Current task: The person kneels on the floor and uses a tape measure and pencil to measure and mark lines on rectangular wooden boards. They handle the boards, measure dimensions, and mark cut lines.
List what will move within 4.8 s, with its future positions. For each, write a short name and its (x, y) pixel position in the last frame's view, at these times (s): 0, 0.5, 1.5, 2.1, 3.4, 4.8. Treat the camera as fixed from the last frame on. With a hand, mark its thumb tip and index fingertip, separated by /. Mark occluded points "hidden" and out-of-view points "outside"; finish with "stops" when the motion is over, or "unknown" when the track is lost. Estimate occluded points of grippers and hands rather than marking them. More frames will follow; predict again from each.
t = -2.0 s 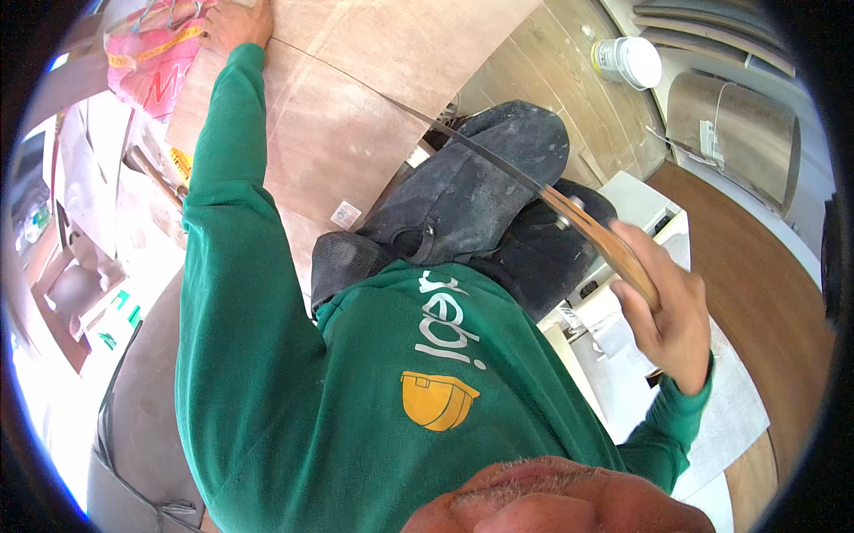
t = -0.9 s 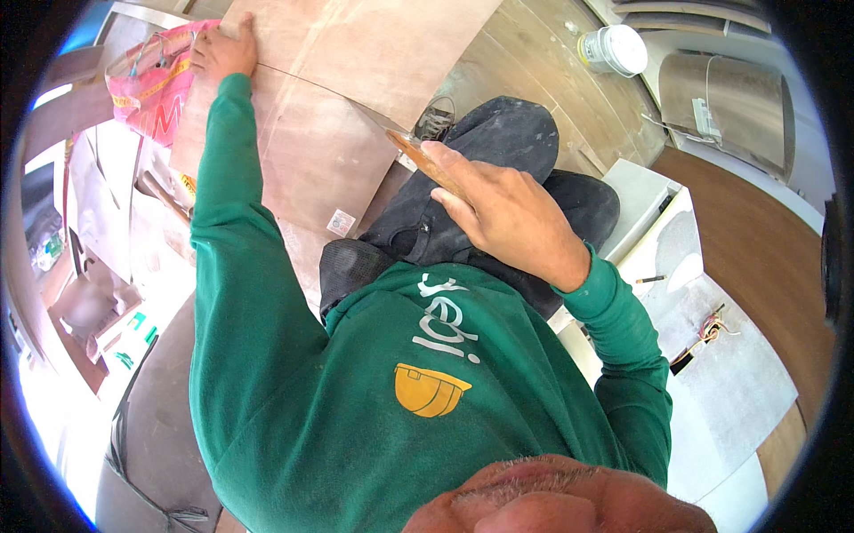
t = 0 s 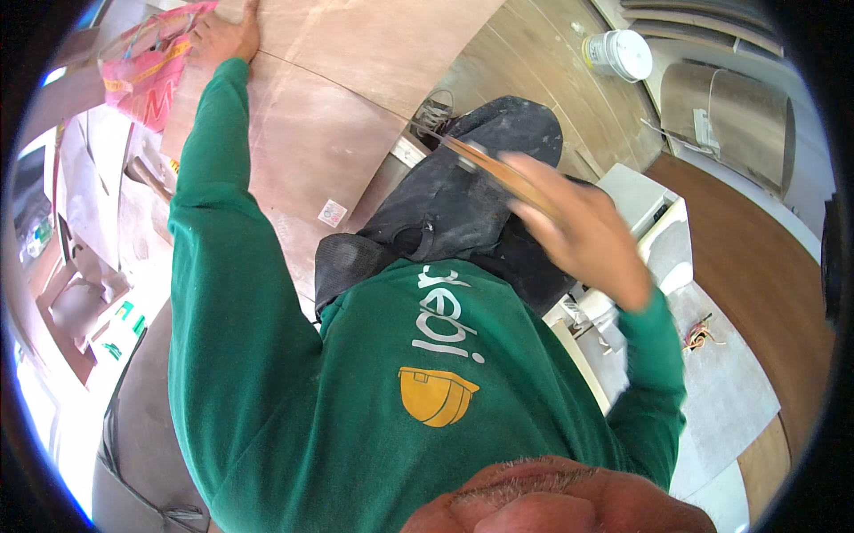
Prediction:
hand saw with wooden handle: (447, 141) (494, 172) (426, 125) (397, 113) (381, 106) (496, 192)
right hand: (521, 216)/(516, 159) (581, 270)/(581, 205) (483, 181)/(477, 132) (445, 172)/(436, 126) (430, 158)/(426, 119) (579, 291)/(580, 235)

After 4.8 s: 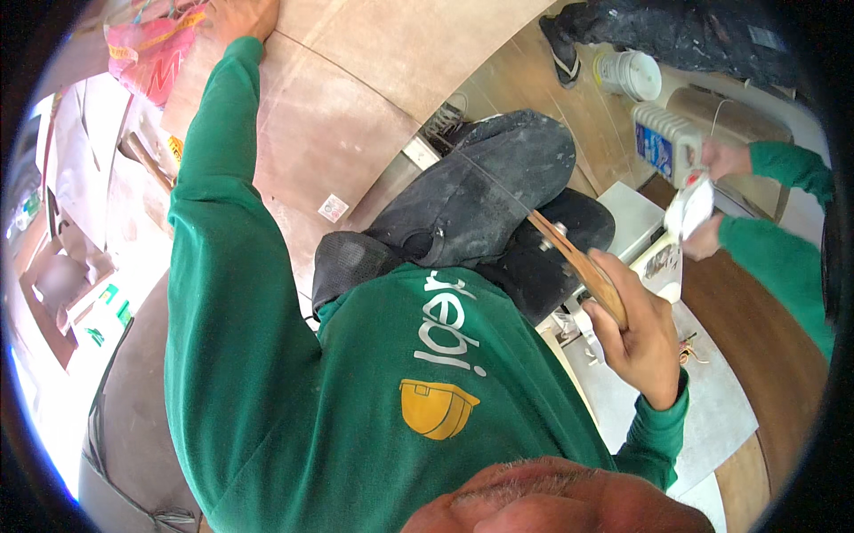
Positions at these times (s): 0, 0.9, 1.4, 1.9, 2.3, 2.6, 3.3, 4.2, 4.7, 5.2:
hand saw with wooden handle: (518, 203) (415, 111) (447, 133) (465, 146) (524, 179) (417, 108) (440, 128) (458, 149) (497, 182) (612, 196)
right hand: (589, 305)/(596, 252) (461, 170)/(463, 137) (512, 208)/(513, 164) (529, 230)/(533, 180) (605, 290)/(611, 235) (445, 158)/(450, 124) (491, 196)/(497, 151) (527, 236)/(533, 189) (574, 293)/(588, 238) (715, 416)/(742, 345)

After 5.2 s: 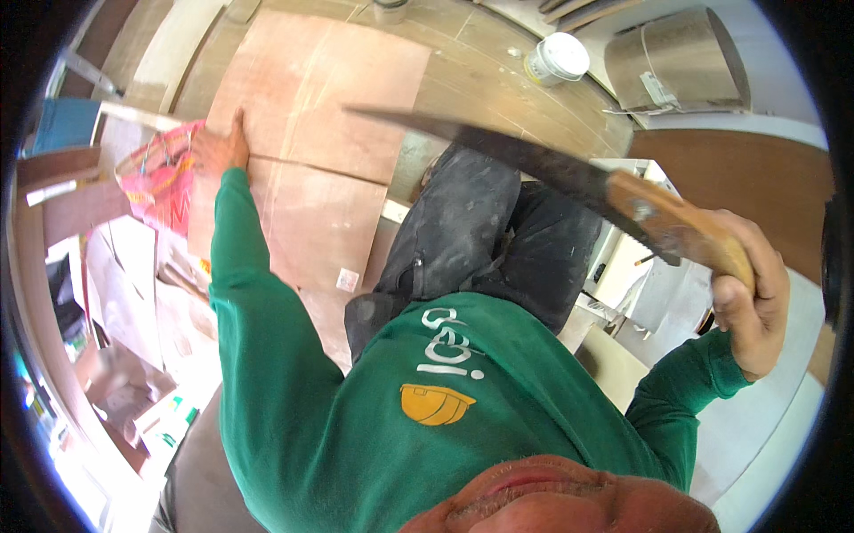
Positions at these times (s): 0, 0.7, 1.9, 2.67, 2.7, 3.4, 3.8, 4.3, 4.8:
hand saw with wooden handle: (560, 171) (607, 164) (540, 155) (543, 145) stops
plywood board with white sticker: (296, 224) (296, 224) (296, 224) (296, 224) (296, 224) (292, 223) (293, 240) outside outside
plain plywood board: (320, 93) (317, 89) (311, 89) (398, 82) (405, 75) (497, 82) (481, 78) outside outside
left hand: (240, 112)/(196, 131) (221, 117)/(197, 123) (285, 76)/(260, 61) (283, 234)/(267, 226) (260, 257)/(249, 254) (250, 251)/(251, 242) (222, 269)/(203, 263) (174, 126)/(159, 117) (386, 38)/(373, 51)
right hand: (725, 292)/(720, 208) (620, 195)/(623, 181) (519, 185)/(519, 180) (437, 73)/(419, 85) (426, 72)/(409, 85) (505, 95)/(506, 95) (484, 96)/(483, 96) (577, 37)/(580, 27) (614, 5)/outside

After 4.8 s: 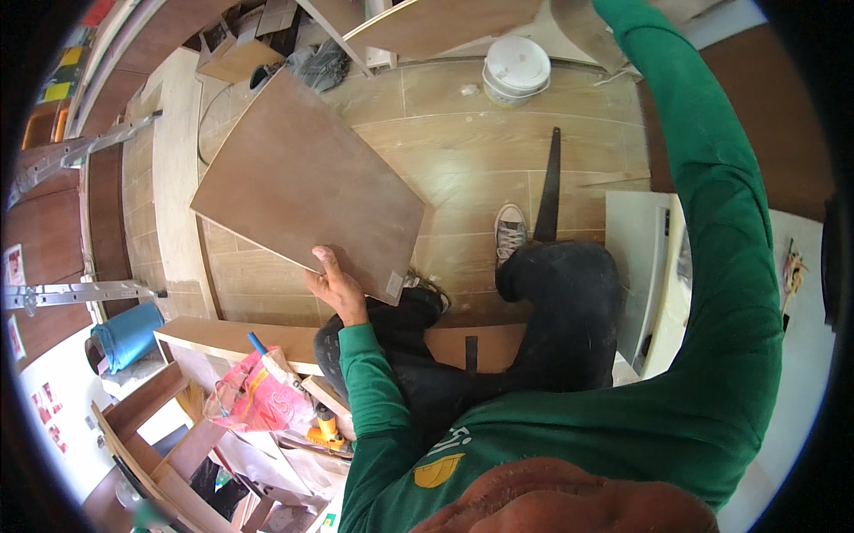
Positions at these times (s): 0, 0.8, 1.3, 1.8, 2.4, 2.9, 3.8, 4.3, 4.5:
plywood board with white sticker: (310, 187) (320, 171) (314, 178) (309, 193) (344, 202) (332, 282) (361, 366) (344, 337) (330, 319)
plain plywood board: (447, 23) (448, 49) (460, 47) (470, 38) (447, 24) stops
left hand: (318, 248)/(322, 252) (320, 240)/(320, 240) (318, 237)/(325, 240) (308, 240)/(327, 239) (295, 244)/(318, 221) (289, 333)/(295, 305) (328, 372)/(319, 354) (300, 359)/(300, 338) (281, 339)/(289, 320)
right hand: outside outside outside outside (479, 153)/(478, 144) (499, 282)/(484, 252) (467, 382)/(473, 359) (533, 383)/(530, 376) (579, 365)/(572, 356)

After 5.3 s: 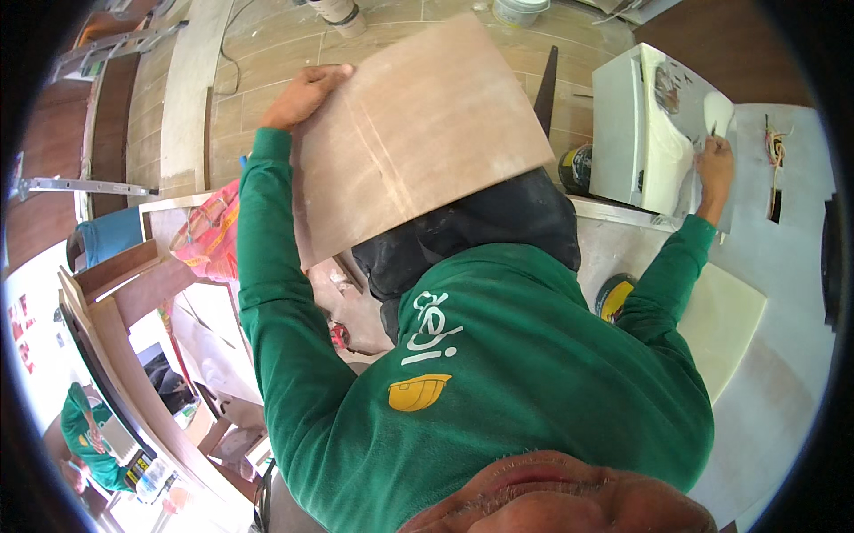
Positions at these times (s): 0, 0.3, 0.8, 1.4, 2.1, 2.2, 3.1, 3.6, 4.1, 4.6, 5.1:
plywood board with white sticker: (414, 133) (433, 147) (425, 142) (417, 136) (426, 145) stops
black and yellow pencil: (714, 133) (596, 97) (566, 73) (553, 43) (570, 26) (576, 33) hidden hidden hidden hidden hidden
red tape measure: (338, 334) (338, 334) (338, 334) (338, 334) (338, 334) (338, 334) (346, 295) (437, 244) (490, 173) (598, 140) (538, 156)
left hand: (347, 72)/(351, 80) (374, 102)/(359, 76) (335, 233)/(330, 215) (339, 248)/(330, 226) (300, 344)/(288, 342) (296, 329)/(285, 327) (335, 288)/(338, 281) (422, 249)/(422, 231) (326, 245)/(329, 240) (327, 245)/(324, 245) (318, 251)/(316, 243)
right hand: (705, 133)/(705, 134) (584, 92)/(588, 85) (544, 76)/(545, 62) (533, 56)/(530, 43) (544, 36)/(549, 28) (553, 41)/(556, 35) (411, 287)/(372, 211) (429, 271)/(433, 230) (483, 185)/(492, 162) (580, 146)/(600, 142) (522, 159)/(544, 155)

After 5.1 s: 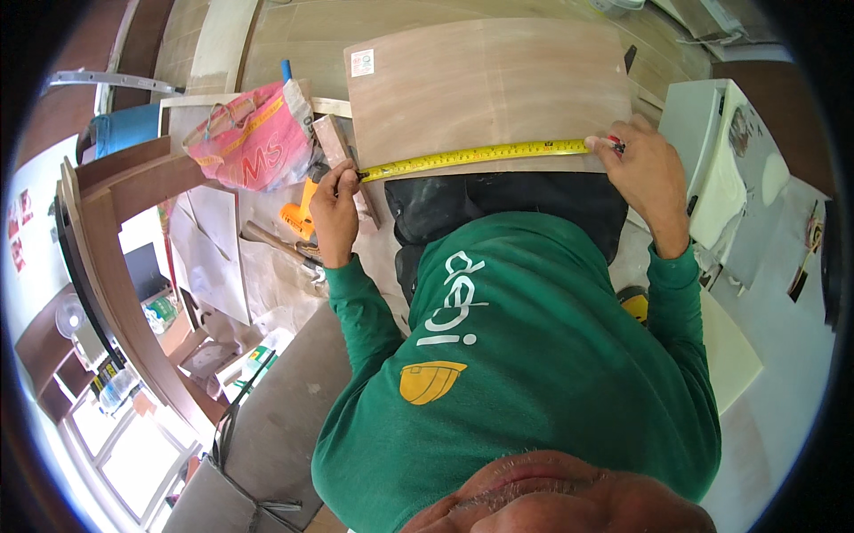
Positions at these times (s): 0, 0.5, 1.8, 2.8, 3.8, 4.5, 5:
plywood board with white sticker: (491, 93) (491, 93) (454, 89) (459, 107) (467, 104) (331, 37) (303, 102)
black and yellow pencil: hidden hidden (693, 225) (642, 217) (640, 201) (599, 133) (589, 111)
red tape measure: (614, 144) (619, 157) (639, 163) (641, 158) (646, 157) hidden hidden
left hand: (349, 172)/(348, 164) (367, 158)/(359, 144) (616, 160)/(614, 147) (615, 157)/(614, 139) (621, 155)/(619, 137) outside outside
right hand: (598, 140)/(618, 145) (602, 153)/(620, 155) (715, 207)/(677, 203) (641, 211)/(650, 176) (632, 196)/(624, 183) (592, 128)/(577, 119) (583, 105)/(568, 98)

